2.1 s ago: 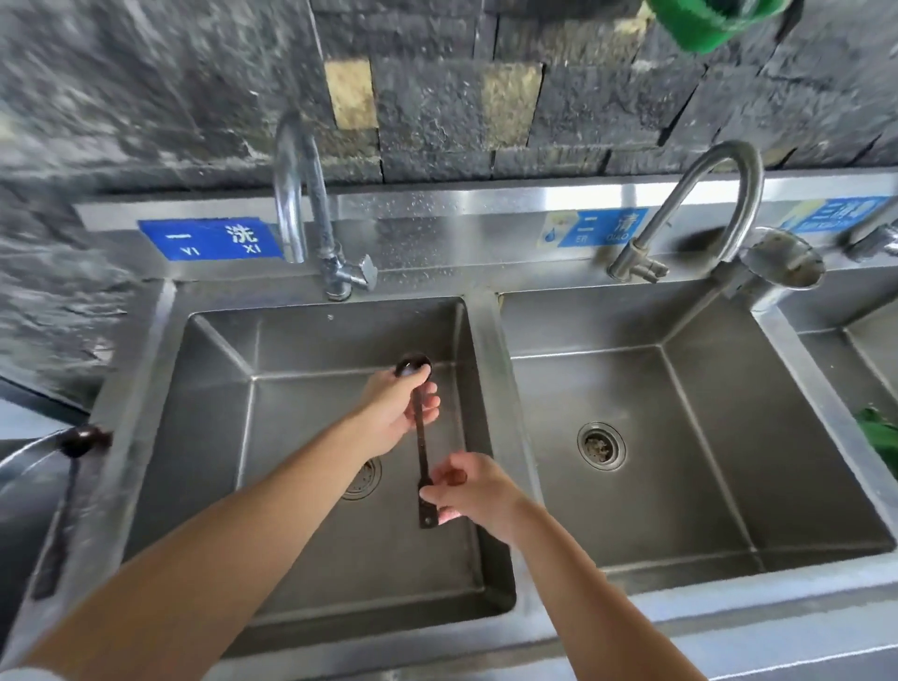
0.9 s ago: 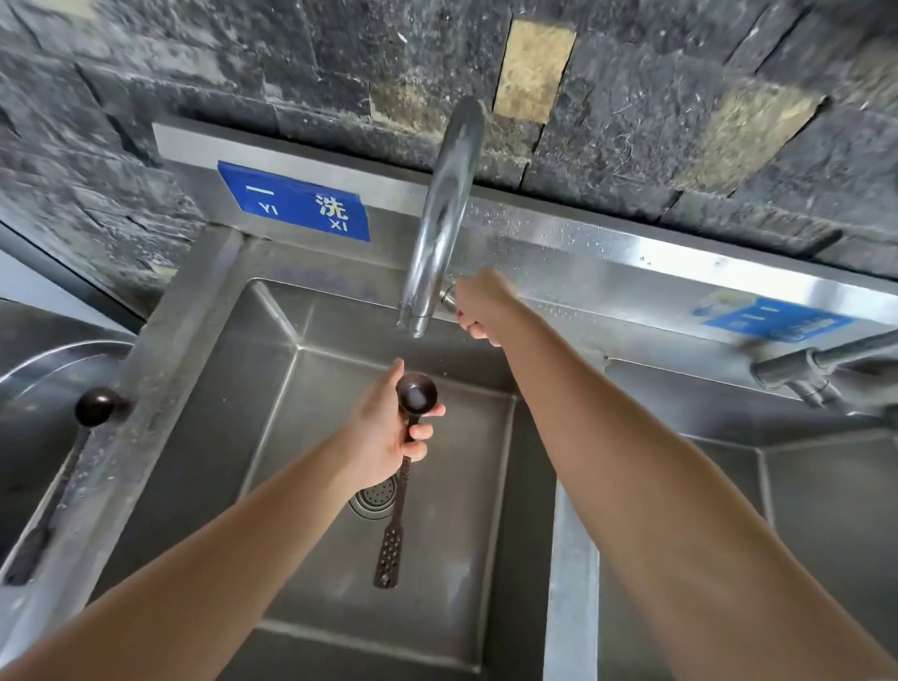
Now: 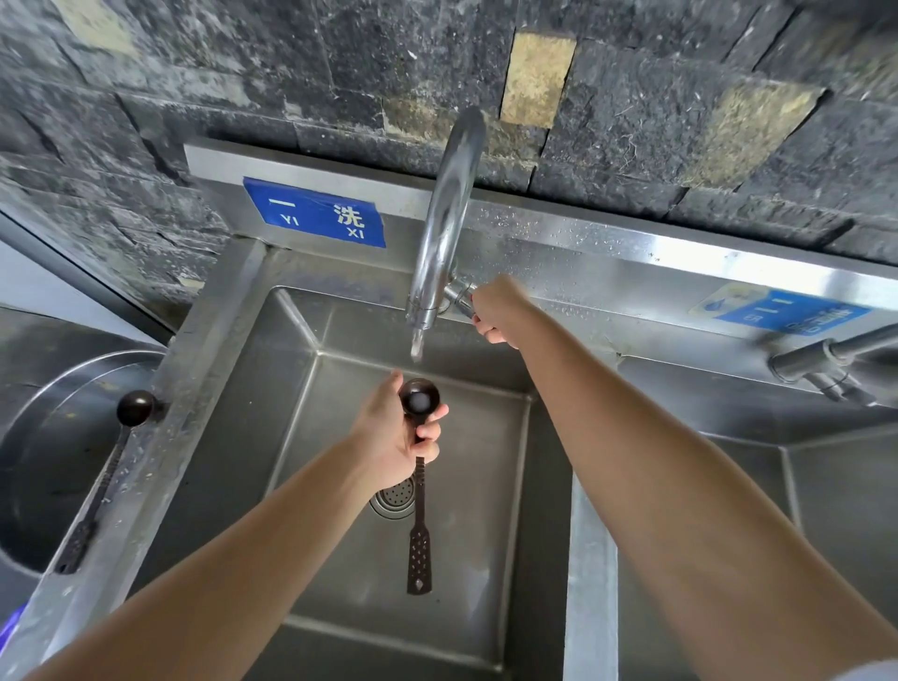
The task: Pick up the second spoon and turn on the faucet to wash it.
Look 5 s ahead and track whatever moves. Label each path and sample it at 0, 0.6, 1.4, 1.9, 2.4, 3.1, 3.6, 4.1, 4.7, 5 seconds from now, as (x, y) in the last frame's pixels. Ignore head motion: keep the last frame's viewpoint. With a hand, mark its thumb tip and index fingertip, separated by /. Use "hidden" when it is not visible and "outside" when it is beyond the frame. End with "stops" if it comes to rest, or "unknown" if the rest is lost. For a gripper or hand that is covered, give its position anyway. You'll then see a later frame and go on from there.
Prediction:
dark brown long-handled measuring spoon: (420, 487) (397, 506) (454, 447) (462, 425) (470, 439) (420, 453) (420, 464) (418, 479) (415, 500) (440, 473)
left hand: (401, 375)/(425, 402) (380, 401)/(398, 419) (422, 392)/(422, 419) (415, 388)/(436, 396) (429, 372)/(447, 365) (421, 367)/(436, 361) (418, 377)/(433, 369) (404, 394)/(419, 383) (402, 406)/(433, 409) (391, 402)/(398, 402)
right hand: (475, 323)/(476, 317) (471, 297)/(475, 298) (449, 443)/(456, 493) (446, 425)/(469, 448) (440, 423)/(445, 461) (479, 303)/(474, 302) (480, 305)/(476, 301) (479, 306)/(478, 299) (433, 379)/(410, 430) (412, 456)/(410, 494)

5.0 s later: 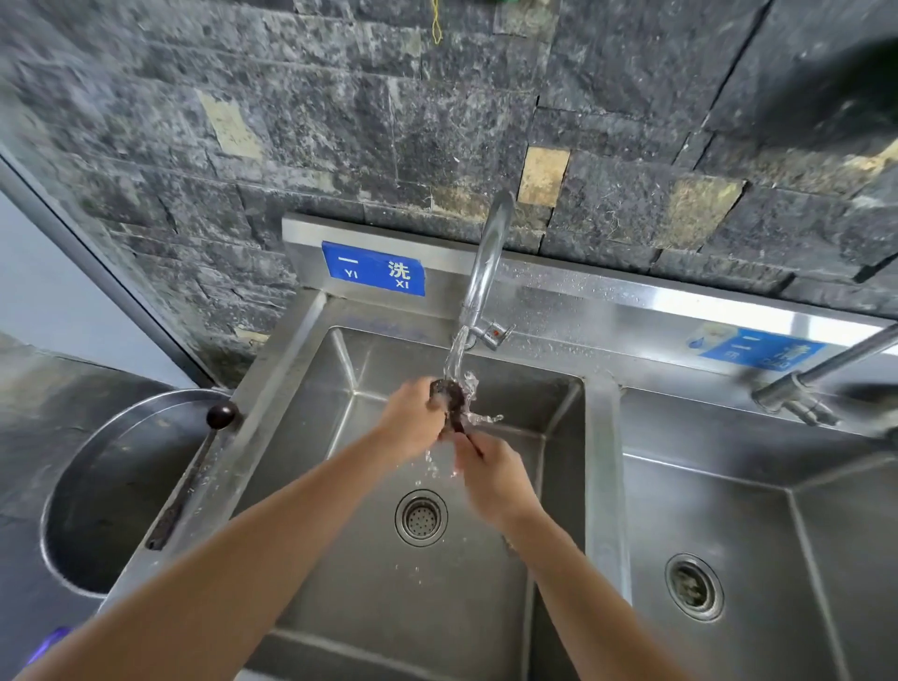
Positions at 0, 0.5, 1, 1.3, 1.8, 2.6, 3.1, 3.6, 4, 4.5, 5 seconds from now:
dark brown long-handled measuring spoon: (477, 452) (484, 453) (466, 468) (492, 431) (513, 351) (454, 387) (421, 401) (388, 414) (496, 414) (499, 469) (498, 465)
left hand: (439, 395)/(442, 399) (452, 390)/(464, 393) (454, 388)/(467, 394) (441, 385)/(458, 383) (454, 394)/(469, 391) (403, 414)/(419, 396) (368, 437)/(388, 417) (319, 431)/(337, 423) (434, 398)/(460, 393) (440, 402)/(451, 402) (441, 399)/(453, 395)
right hand: (456, 435)/(454, 466) (463, 410)/(469, 462) (446, 407)/(444, 458) (463, 387)/(470, 433) (499, 345)/(484, 370) (469, 371)/(469, 382) (425, 389)/(422, 401) (450, 394)/(442, 391) (560, 410)/(556, 406) (552, 443)/(544, 470) (489, 321)/(480, 323)

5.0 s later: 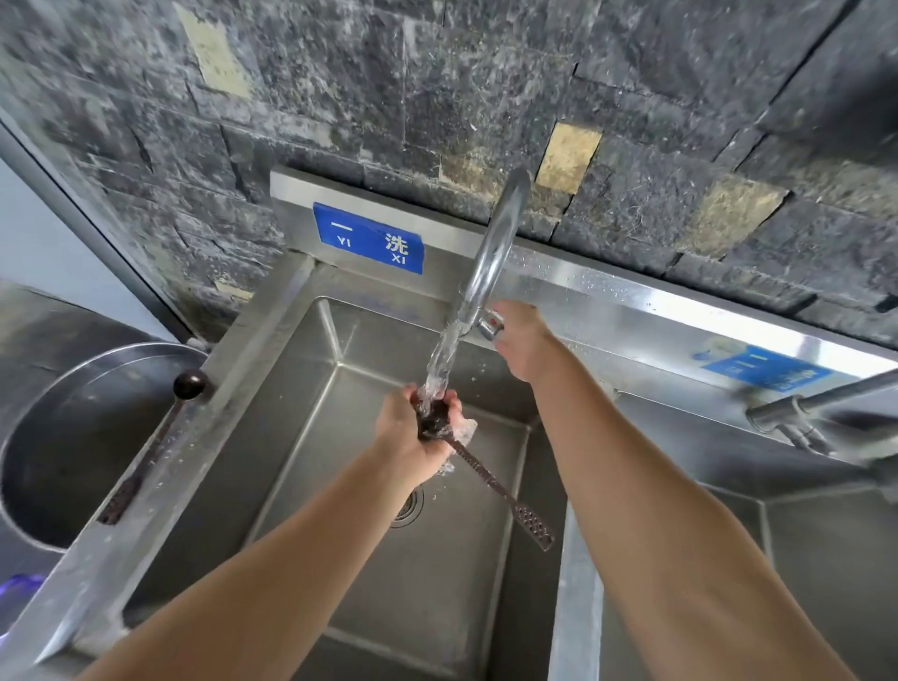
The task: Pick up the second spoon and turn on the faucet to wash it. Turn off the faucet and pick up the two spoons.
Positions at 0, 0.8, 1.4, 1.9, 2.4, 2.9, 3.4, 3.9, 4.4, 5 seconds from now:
dark brown long-handled measuring spoon: (484, 473) (487, 457) (465, 468) (434, 498) (376, 529) (317, 523) (223, 519) (229, 532) (258, 559) outside
dark brown long-handled measuring spoon: (150, 448) (150, 448) (150, 448) (150, 448) (150, 448) (150, 448) (141, 446) (169, 448) (221, 519) outside
left hand: (429, 396)/(444, 394) (475, 396)/(478, 391) (451, 402)/(438, 409) (404, 414)/(389, 429) (337, 441)/(318, 455) (300, 431)/(281, 449) (149, 430)/(141, 430) (152, 462)/(146, 462) (202, 555)/(213, 529) outside
right hand: (490, 313)/(479, 314) (493, 403)/(454, 417) (474, 451)/(445, 487) (450, 488)/(444, 546) (441, 613)/(438, 624) (318, 561)/(323, 553) (211, 552)/(206, 557) (211, 563)/(210, 568) (231, 600)/(253, 580) outside

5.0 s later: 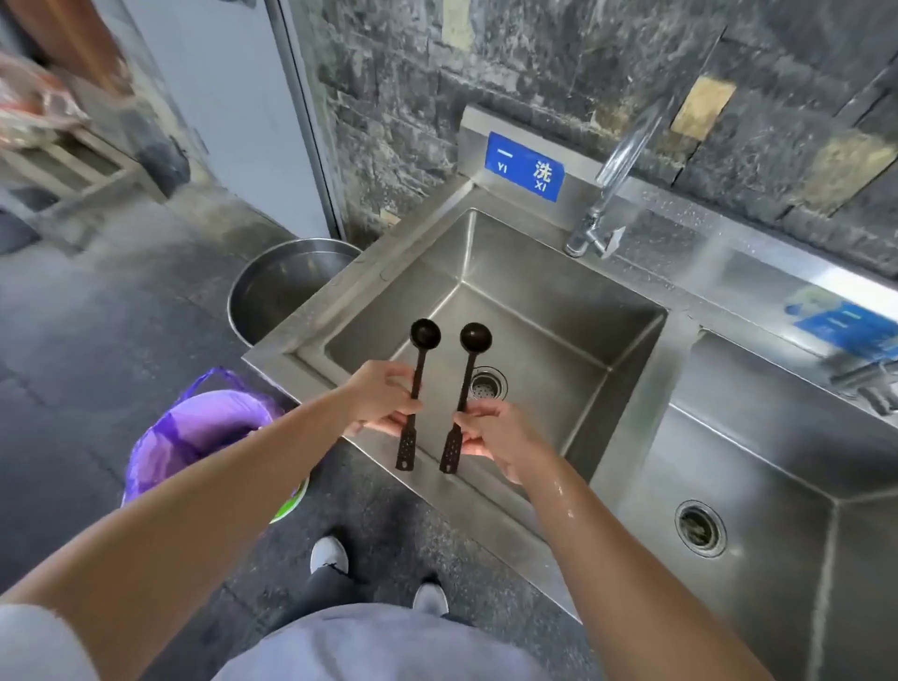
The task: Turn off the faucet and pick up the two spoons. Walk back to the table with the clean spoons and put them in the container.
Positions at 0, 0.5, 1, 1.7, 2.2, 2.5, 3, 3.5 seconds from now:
dark brown long-handled measuring spoon: (463, 399) (286, 529) outside outside hidden hidden hidden hidden
dark brown long-handled measuring spoon: (415, 393) (226, 567) outside hidden hidden hidden hidden hidden
left hand: (419, 410)/(420, 381) (230, 587)/(227, 554) outside unknown
right hand: (453, 423)/(453, 417) (285, 561)/(291, 546) outside outside unknown

